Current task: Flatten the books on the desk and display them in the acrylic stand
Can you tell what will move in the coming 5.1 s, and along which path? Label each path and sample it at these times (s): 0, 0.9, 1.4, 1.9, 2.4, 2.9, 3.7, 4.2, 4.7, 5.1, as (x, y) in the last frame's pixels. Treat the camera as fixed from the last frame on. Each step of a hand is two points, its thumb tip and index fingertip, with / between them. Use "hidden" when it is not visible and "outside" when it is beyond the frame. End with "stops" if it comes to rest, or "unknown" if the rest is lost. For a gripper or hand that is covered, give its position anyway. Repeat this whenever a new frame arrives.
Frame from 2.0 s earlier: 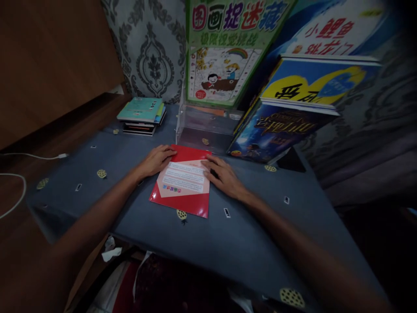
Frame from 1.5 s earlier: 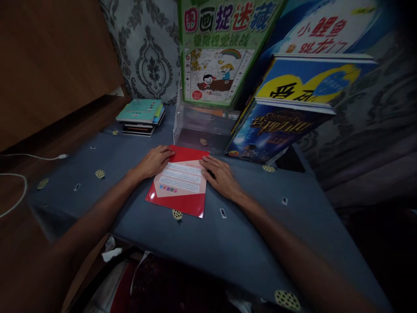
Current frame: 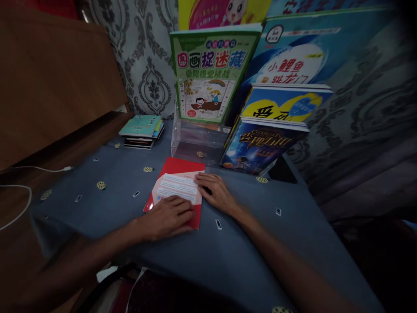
red picture book: (177, 190) (178, 190) (177, 190) (180, 186) (185, 164) (183, 163) (200, 83) (209, 19) (203, 59) (205, 71)
left hand: (193, 229)/(193, 217) (159, 180)/(167, 175) (160, 188)/(173, 196) (168, 182)/(174, 176) (165, 153)/(171, 154) (161, 156)/(164, 154) (173, 76)/(174, 78) (177, 25)/(179, 27) (179, 54)/(179, 56) (184, 60)/(181, 62)
right hand: (198, 187)/(190, 182) (201, 198)/(191, 190) (200, 199)/(190, 191) (207, 201)/(192, 186) (201, 177)/(193, 176) (204, 166)/(196, 166) (233, 86)/(234, 91) (248, 18)/(240, 32) (234, 55)/(229, 63) (239, 55)/(238, 50)

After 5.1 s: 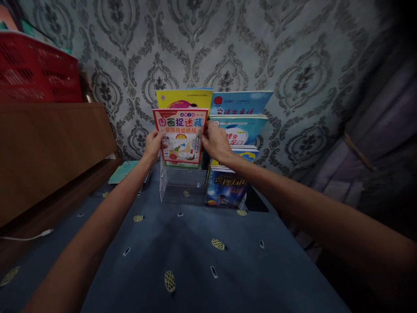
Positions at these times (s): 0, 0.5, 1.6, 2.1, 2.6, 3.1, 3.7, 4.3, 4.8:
right hand: (200, 132)/(200, 128) (203, 134)/(202, 126) (203, 140)/(200, 129) (203, 142)/(198, 133) (204, 141)/(200, 132) (194, 135)/(192, 127) (189, 140)/(192, 131) (197, 146)/(199, 130) (220, 154)/(219, 139)

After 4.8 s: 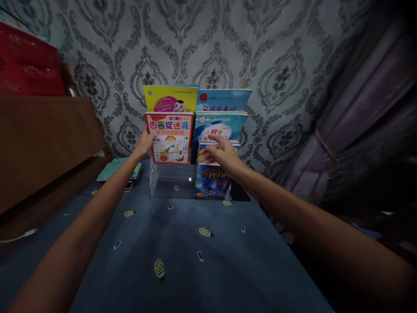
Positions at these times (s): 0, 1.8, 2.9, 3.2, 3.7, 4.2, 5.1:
teal Journey to the West book: (117, 170) (121, 168) (117, 217) (130, 233) (157, 235) (162, 232) (160, 224)
left hand: (153, 134)/(155, 127) (122, 180)/(126, 170) (121, 238)/(127, 231) (131, 266)/(142, 248) (160, 274)/(170, 252) (171, 260)/(168, 241) (162, 215)/(161, 203)
right hand: (206, 149)/(205, 135) (176, 307)/(158, 306) (175, 240)/(167, 244) (177, 234)/(169, 234) (179, 232)/(171, 228) (178, 232)/(172, 222) (164, 217)/(162, 208)

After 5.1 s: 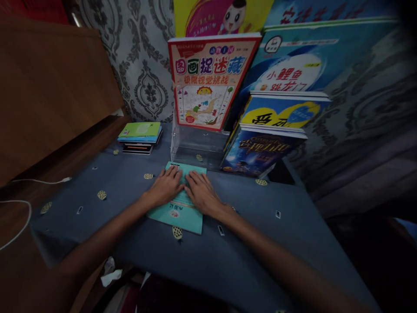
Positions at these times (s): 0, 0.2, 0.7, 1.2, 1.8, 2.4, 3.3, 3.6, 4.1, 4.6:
left hand: (182, 184)/(182, 172) (179, 177)/(182, 168) (180, 176)/(183, 168) (192, 209)/(205, 207) (168, 179)/(178, 173) (146, 204)/(161, 200) (145, 215)/(160, 211) (160, 220)/(174, 215) (201, 184)/(207, 177) (202, 187)/(209, 178)
right hand: (185, 187)/(183, 176) (183, 179)/(182, 169) (201, 182)/(198, 172) (199, 183)/(198, 171) (197, 184)/(197, 171) (196, 185)/(196, 171) (189, 256)/(184, 221) (195, 257)/(188, 223) (197, 258)/(188, 227) (197, 247)/(188, 220)

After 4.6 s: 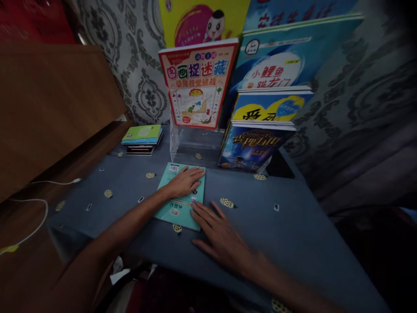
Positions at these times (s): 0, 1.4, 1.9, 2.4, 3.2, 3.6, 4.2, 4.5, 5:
teal Journey to the West book: (180, 193) (179, 192) (188, 184) (183, 193) stops
left hand: (200, 183)/(207, 175) (128, 184)/(159, 184) (159, 160)/(170, 165) (167, 176)/(165, 170) (171, 182)/(170, 172) (171, 180)/(171, 171) (192, 176)/(201, 169) (195, 174)/(205, 167) (190, 176)/(199, 170)
right hand: (195, 239)/(186, 214) (207, 194)/(208, 204) (205, 184)/(204, 184) (196, 186)/(202, 188) (201, 194)/(196, 187) (200, 192)/(196, 186) (205, 185)/(199, 179) (205, 184)/(198, 179) (202, 187)/(197, 179)

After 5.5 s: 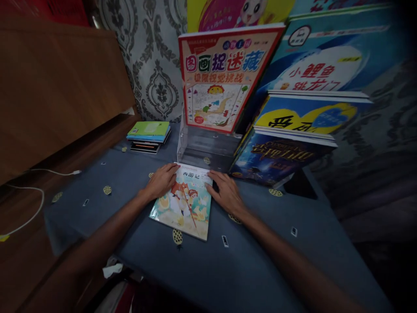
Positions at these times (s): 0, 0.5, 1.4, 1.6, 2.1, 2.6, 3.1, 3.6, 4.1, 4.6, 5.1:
teal Journey to the West book: (185, 198) (186, 198) (185, 198) (185, 198) (188, 195) (185, 196) (179, 197) (174, 202) (181, 187) stops
left hand: (175, 175)/(181, 167) (174, 175)/(180, 168) (174, 175)/(181, 169) (180, 176)/(184, 174) (204, 186)/(212, 183) (213, 242)/(212, 214) (201, 246)/(206, 221) (153, 246)/(182, 240) (155, 203)/(182, 193) (200, 221)/(204, 206) (201, 213)/(206, 207)
right hand: (207, 184)/(205, 175) (200, 200)/(198, 186) (194, 216)/(185, 204) (208, 199)/(200, 191) (220, 190)/(216, 176) (212, 186)/(206, 177) (207, 185)/(203, 180) (215, 219)/(208, 213) (211, 233)/(198, 227) (218, 221)/(207, 213) (220, 221)/(211, 206)

